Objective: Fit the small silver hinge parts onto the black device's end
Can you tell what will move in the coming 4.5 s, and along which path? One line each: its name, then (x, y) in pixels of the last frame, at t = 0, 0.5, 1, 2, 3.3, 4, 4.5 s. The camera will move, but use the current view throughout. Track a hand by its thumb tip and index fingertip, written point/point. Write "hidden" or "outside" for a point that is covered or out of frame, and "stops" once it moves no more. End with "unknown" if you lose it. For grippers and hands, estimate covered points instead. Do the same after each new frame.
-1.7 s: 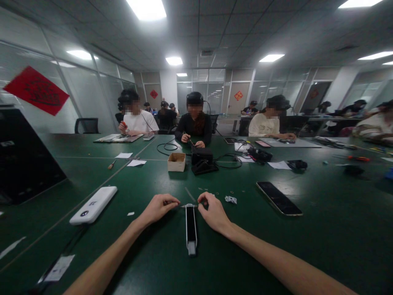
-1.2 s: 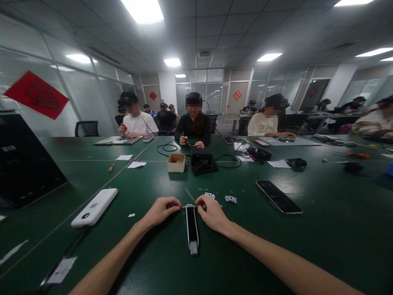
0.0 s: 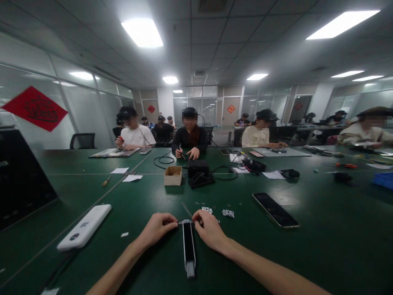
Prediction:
small silver hinge bracket: (207, 210) (207, 210) (207, 210) (207, 210) (206, 209) (181, 230) (172, 226)
left hand: (178, 223)/(179, 225) (176, 226)/(178, 225) (179, 225)/(178, 226) (180, 225)/(181, 225) (182, 227)/(181, 229) (184, 219)/(185, 218) (174, 217)/(175, 219)
right hand: (197, 221)/(193, 221) (196, 222)/(192, 222) (196, 221)/(192, 222) (196, 223)/(191, 222) (210, 210)/(207, 208) (190, 228)/(184, 230) (201, 219)/(198, 220)

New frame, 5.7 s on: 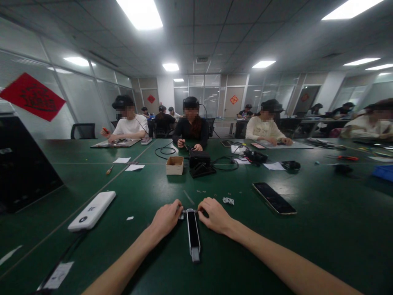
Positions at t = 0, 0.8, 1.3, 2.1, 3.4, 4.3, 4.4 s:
small silver hinge bracket: (228, 201) (221, 196) (201, 211) stops
left hand: (181, 208)/(181, 210) (181, 216)/(182, 214) (181, 216)/(182, 214) (182, 216)/(182, 215) (182, 213)/(183, 214) stops
right hand: (200, 213)/(199, 213) (228, 200)/(225, 201) (200, 214)/(196, 211) (199, 213)/(196, 212) (200, 210)/(198, 211) stops

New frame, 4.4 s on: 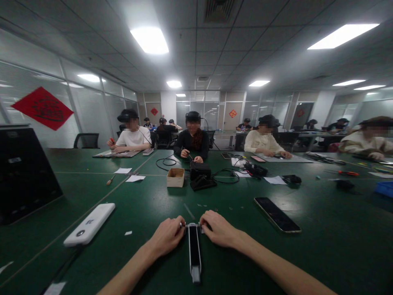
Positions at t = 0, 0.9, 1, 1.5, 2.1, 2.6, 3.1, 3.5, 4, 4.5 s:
right hand: (203, 227)/(201, 228) (221, 206)/(219, 205) (220, 209)/(218, 208) (214, 214)/(214, 217) (203, 223)/(204, 228) (203, 223)/(203, 228) (202, 225)/(203, 226) (202, 226)/(201, 226) (232, 205)/(228, 204) (228, 210)/(224, 207)

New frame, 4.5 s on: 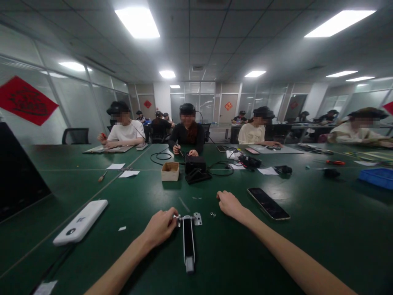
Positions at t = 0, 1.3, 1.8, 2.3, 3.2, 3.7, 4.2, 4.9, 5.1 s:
left hand: (176, 219)/(178, 218) (184, 222)/(186, 221) (181, 218)/(184, 218) (179, 218)/(182, 217) (178, 220)/(179, 220) (178, 220)/(181, 219) (179, 221)/(183, 217) (179, 221)/(180, 221) (178, 221)/(180, 221)
right hand: (222, 201)/(218, 199) (189, 221)/(186, 219) (189, 225)/(185, 222) (188, 231)/(182, 221) (185, 234)/(181, 236) (185, 235)/(181, 237) (191, 223)/(186, 223) (212, 215)/(211, 214) (204, 216)/(202, 215)

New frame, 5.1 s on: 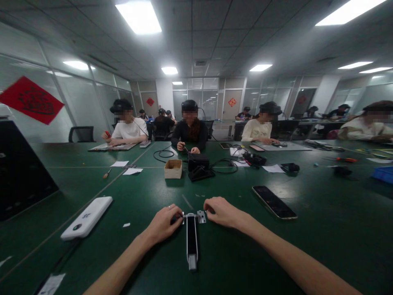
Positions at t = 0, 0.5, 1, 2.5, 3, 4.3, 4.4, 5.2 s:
right hand: (208, 213)/(205, 213) (200, 216)/(198, 217) (201, 217)/(199, 216) (201, 215)/(199, 215) (201, 217)/(200, 216) (271, 188)/(266, 188) (276, 186)/(273, 183) (280, 198)/(275, 190)

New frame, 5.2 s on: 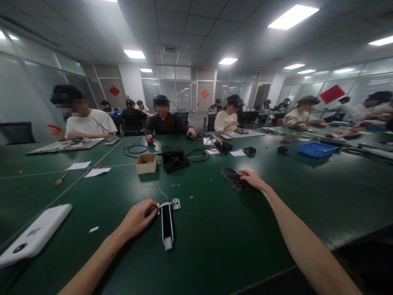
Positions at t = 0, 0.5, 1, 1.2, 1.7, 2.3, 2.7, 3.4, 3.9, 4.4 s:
right hand: (241, 177)/(238, 171) (241, 178)/(238, 172) (241, 178)/(238, 172) (242, 177)/(239, 172) (196, 195)/(194, 192) (172, 203)/(171, 203) (164, 210)/(165, 211) (173, 204)/(173, 204) (175, 206)/(172, 205) (175, 206)/(172, 205)

